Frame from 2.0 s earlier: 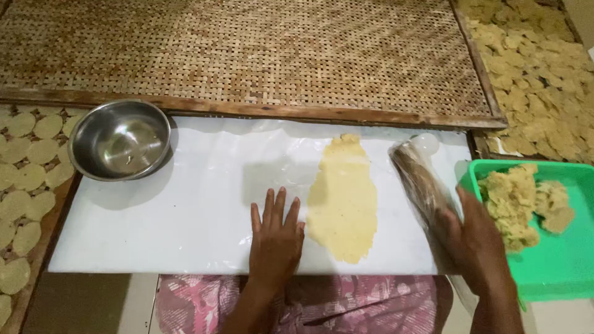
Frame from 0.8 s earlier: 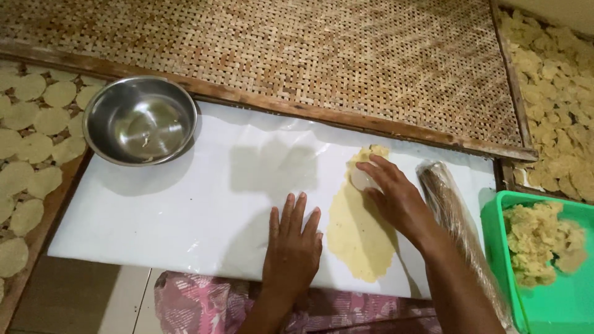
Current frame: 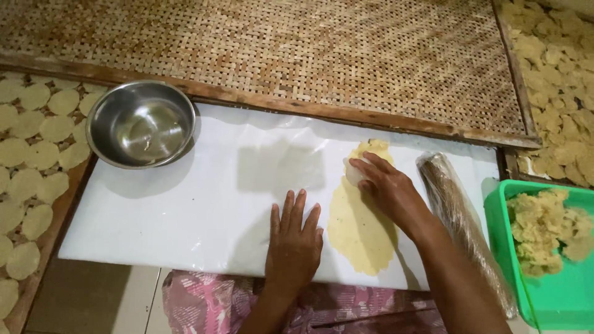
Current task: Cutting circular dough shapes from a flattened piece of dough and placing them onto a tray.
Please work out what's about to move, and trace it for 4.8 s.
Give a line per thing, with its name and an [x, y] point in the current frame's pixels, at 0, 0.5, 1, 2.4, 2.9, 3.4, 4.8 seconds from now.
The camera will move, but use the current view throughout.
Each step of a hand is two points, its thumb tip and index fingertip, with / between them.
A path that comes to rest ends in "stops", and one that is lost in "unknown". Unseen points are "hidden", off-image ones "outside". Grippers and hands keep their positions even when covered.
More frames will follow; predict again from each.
small translucent plastic cup: [356, 173] [360, 172] [361, 172] [364, 173] [361, 172] [361, 173] [373, 173]
right hand: [362, 185]/[354, 162] [363, 184]/[354, 161] [364, 185]/[356, 158] [369, 186]/[364, 155] [366, 184]/[360, 155] [362, 185]/[360, 155] [377, 184]/[374, 154]

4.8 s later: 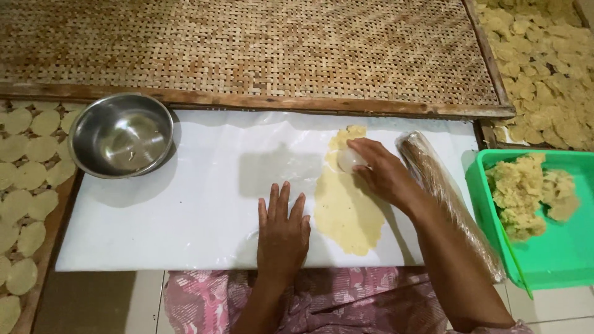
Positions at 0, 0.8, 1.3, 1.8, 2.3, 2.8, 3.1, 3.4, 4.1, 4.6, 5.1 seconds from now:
small translucent plastic cup: [350, 160] [337, 158] [337, 158] [384, 149] [362, 161] [360, 162] [360, 164] stops
right hand: [356, 170]/[350, 142] [343, 169]/[335, 143] [342, 168]/[336, 143] [388, 158]/[389, 128] [368, 172]/[363, 145] [370, 173]/[362, 146] [369, 173]/[361, 149] [367, 174]/[362, 148] [368, 176]/[360, 149] [369, 178]/[357, 152] [368, 178]/[356, 153]

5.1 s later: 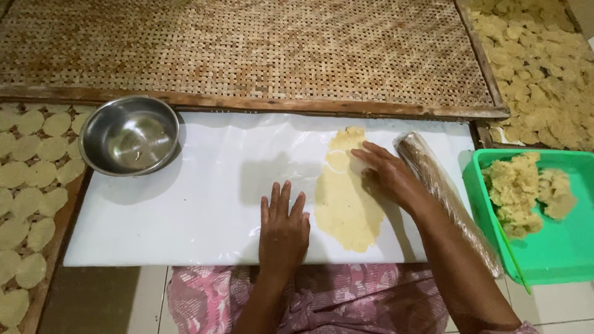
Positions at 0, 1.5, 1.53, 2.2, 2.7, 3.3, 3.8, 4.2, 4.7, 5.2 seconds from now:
small translucent plastic cup: [359, 164] [336, 181] [335, 181] [327, 178] [329, 179] [340, 173] [363, 180] [355, 180] stops
right hand: [368, 175]/[356, 151] [340, 193]/[335, 163] [339, 193]/[334, 163] [334, 189]/[324, 163] [333, 189]/[324, 162] [346, 182]/[343, 154] [365, 190]/[365, 163] [359, 191]/[357, 164] stops

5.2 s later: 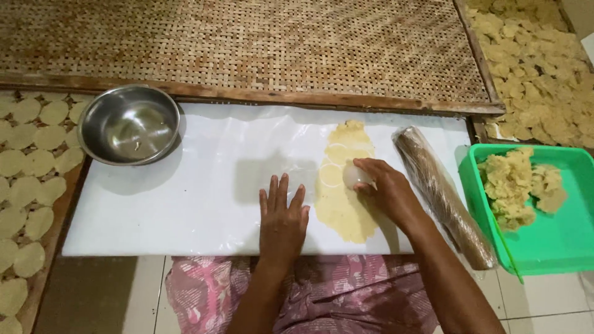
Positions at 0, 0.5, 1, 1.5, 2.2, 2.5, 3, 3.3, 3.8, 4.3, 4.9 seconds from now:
small translucent plastic cup: [355, 175] [359, 173] [410, 171] [332, 191] [323, 193] [323, 194] [324, 191] [362, 177] [361, 196] [349, 197] [348, 196]
right hand: [357, 186]/[355, 159] [365, 183]/[364, 157] [416, 182]/[425, 155] [336, 207]/[334, 175] [325, 209]/[320, 179] [325, 210]/[320, 179] [326, 208]/[324, 176] [364, 193]/[366, 165] [366, 210]/[368, 179] [354, 211]/[352, 182] [354, 211]/[350, 181]

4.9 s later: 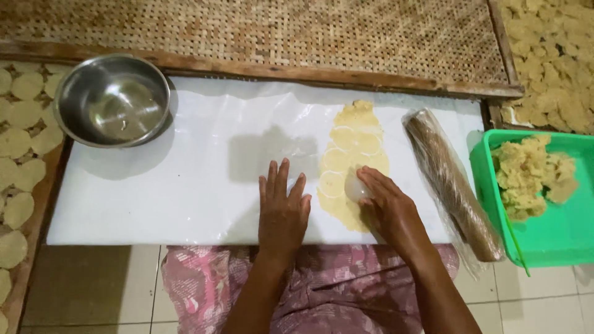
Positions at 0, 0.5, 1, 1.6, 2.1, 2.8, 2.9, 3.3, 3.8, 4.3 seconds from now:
small translucent plastic cup: [356, 186] [357, 186] [358, 185] [422, 178] [367, 188] [358, 186] [358, 187] [360, 187] [383, 179] [390, 202]
right hand: [361, 202]/[359, 171] [362, 204]/[359, 172] [362, 206]/[362, 171] [431, 195]/[446, 161] [371, 203]/[372, 170] [360, 203]/[358, 171] [359, 203]/[359, 172] [361, 202]/[360, 171] [390, 197]/[391, 166] [398, 217]/[403, 184]

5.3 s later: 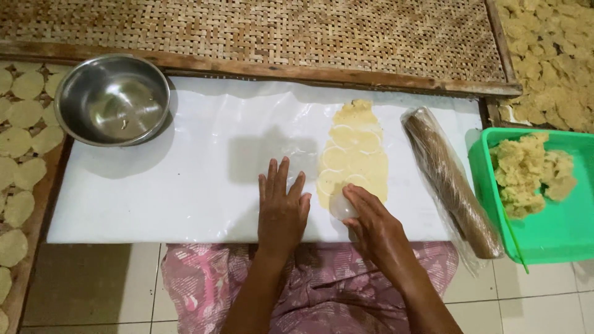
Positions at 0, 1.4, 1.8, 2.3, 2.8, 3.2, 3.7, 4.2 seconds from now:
small translucent plastic cup: [343, 204] [426, 196] [426, 205] [375, 209] stops
right hand: [344, 220]/[343, 188] [436, 214]/[448, 183] [434, 223]/[443, 192] [379, 225]/[380, 193] [374, 224]/[373, 192] stops

